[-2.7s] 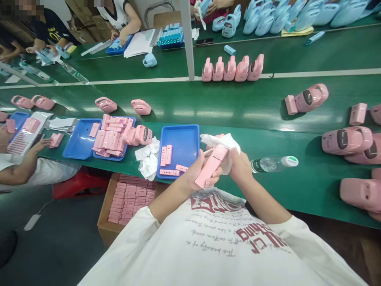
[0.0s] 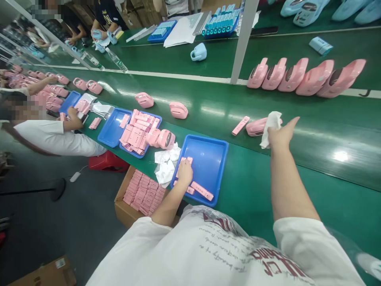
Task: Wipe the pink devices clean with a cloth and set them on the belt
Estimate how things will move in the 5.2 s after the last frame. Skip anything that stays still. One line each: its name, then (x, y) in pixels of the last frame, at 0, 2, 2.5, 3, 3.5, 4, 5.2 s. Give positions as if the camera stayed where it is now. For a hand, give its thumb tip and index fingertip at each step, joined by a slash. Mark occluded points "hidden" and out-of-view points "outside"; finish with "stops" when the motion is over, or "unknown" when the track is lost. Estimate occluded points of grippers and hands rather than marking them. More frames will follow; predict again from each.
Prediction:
white cloth: (271, 127) hidden outside outside (248, 262) outside outside
pair of pink toy microphones: (189, 163) hidden (238, 204) outside hidden hidden outside
clear plastic bottle: (354, 250) (354, 250) (354, 250) (354, 250) (354, 250) (354, 250) outside

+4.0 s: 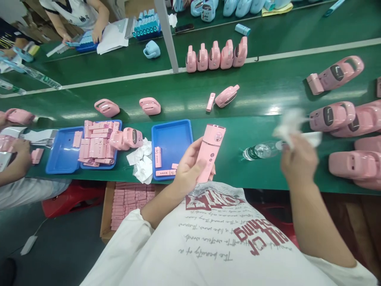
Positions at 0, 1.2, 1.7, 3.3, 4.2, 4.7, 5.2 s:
white cloth: (290, 127) (341, 138) (274, 132) hidden (338, 179) (342, 110) (217, 97)
pair of pink toy microphones: (210, 153) (199, 153) (201, 151) (206, 147) (197, 144) (199, 102) (189, 91)
pink speaker with handle: (351, 165) (351, 165) (351, 165) (351, 165) (353, 161) (315, 85) (205, 89)
clear plastic bottle: (265, 150) (298, 150) (264, 146) stops
left hand: (206, 160)/(206, 138) (192, 138)/(213, 141) (190, 137)/(209, 146) (195, 135)/(215, 139) (202, 139)/(203, 141) (203, 110)/(199, 108) (191, 98)/(189, 94)
right hand: (278, 145)/(277, 144) (355, 144)/(360, 136) (286, 132)/(282, 134) unknown

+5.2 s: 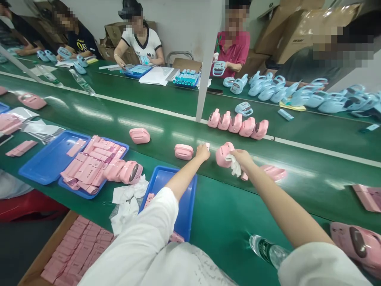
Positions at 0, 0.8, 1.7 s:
white cloth: (235, 165) (252, 186) (213, 276)
pair of pink toy microphones: (207, 147) (212, 158) (212, 158)
pink speaker with handle: (184, 152) (188, 180) (194, 266)
left hand: (207, 152)/(206, 146) (182, 168)/(183, 163) (203, 244)/(201, 226)
right hand: (229, 152)/(229, 156) (246, 175)/(246, 180) outside/(207, 275)

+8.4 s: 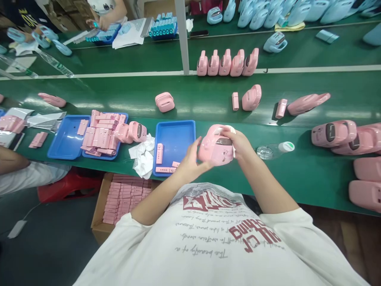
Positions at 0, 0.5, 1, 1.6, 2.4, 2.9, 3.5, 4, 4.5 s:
white cloth: (231, 131) (240, 122) (220, 122) (238, 132) (223, 133) (221, 105) (224, 107) (227, 116) (225, 125)
pair of pink toy microphones: (160, 153) (160, 153) (160, 153) (160, 153) (160, 153) (160, 153) (160, 153) (160, 153) (172, 148)
pink speaker with handle: (217, 146) (222, 148) (224, 154) (214, 138) (210, 140) (217, 99) (218, 103) (218, 117) (216, 121)
pink speaker with handle: (165, 102) (165, 102) (165, 102) (165, 102) (165, 102) (174, 99) (203, 125) (211, 150) (211, 150)
left hand: (216, 158)/(203, 137) (217, 171)/(204, 139) (226, 183)/(206, 147) (193, 131)/(211, 135) (201, 140)/(198, 134) (173, 107)/(165, 101) (197, 129)/(204, 125) (191, 146)/(193, 141) (173, 149)/(170, 146)
right hand: (221, 133)/(220, 130) (248, 136)/(239, 124) (246, 130)/(216, 131) (250, 132)/(230, 122) (215, 132)/(218, 134) (217, 99)/(219, 99) (219, 103)/(223, 103) (220, 114)/(223, 114) (217, 121)/(221, 123)

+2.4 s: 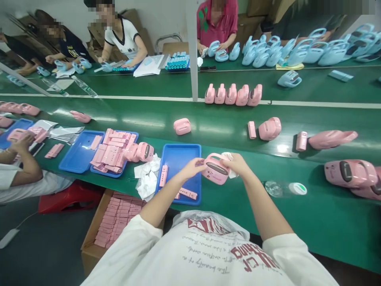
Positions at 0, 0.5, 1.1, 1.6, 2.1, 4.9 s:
white cloth: (229, 163) (228, 132) (231, 134) (233, 144) (231, 152) (194, 182)
pair of pink toy microphones: (164, 176) (164, 176) (164, 176) (164, 176) (177, 171) hidden
pink speaker with handle: (216, 168) (224, 126) (225, 130) (225, 144) (223, 148) (226, 146)
pink speaker with handle: (182, 126) (183, 127) (211, 156) (218, 178) stops
left hand: (207, 167)/(204, 160) (181, 130)/(174, 124) (203, 154)/(211, 150) (197, 171)/(198, 165) (178, 172)/(175, 167) unknown
right hand: (221, 161)/(225, 163) (224, 126)/(226, 127) (225, 130)/(229, 130) (227, 141)/(229, 141) (223, 147)/(228, 149) (217, 202)/(208, 184)

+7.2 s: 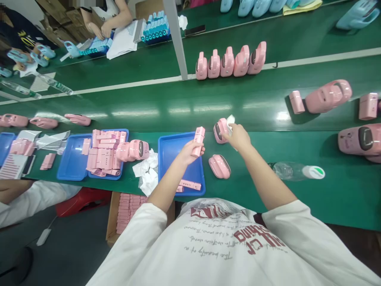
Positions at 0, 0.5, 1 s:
white cloth: (230, 122) (224, 114) (233, 108)
pair of pink toy microphones: (198, 141) (200, 107) (200, 109)
pink speaker with handle: (221, 131) (218, 108) (217, 106)
left hand: (204, 144)/(204, 140) (203, 115)/(201, 110) (193, 144)/(193, 139)
right hand: (223, 132)/(228, 129) (217, 109)/(221, 108) (234, 104)/(229, 107)

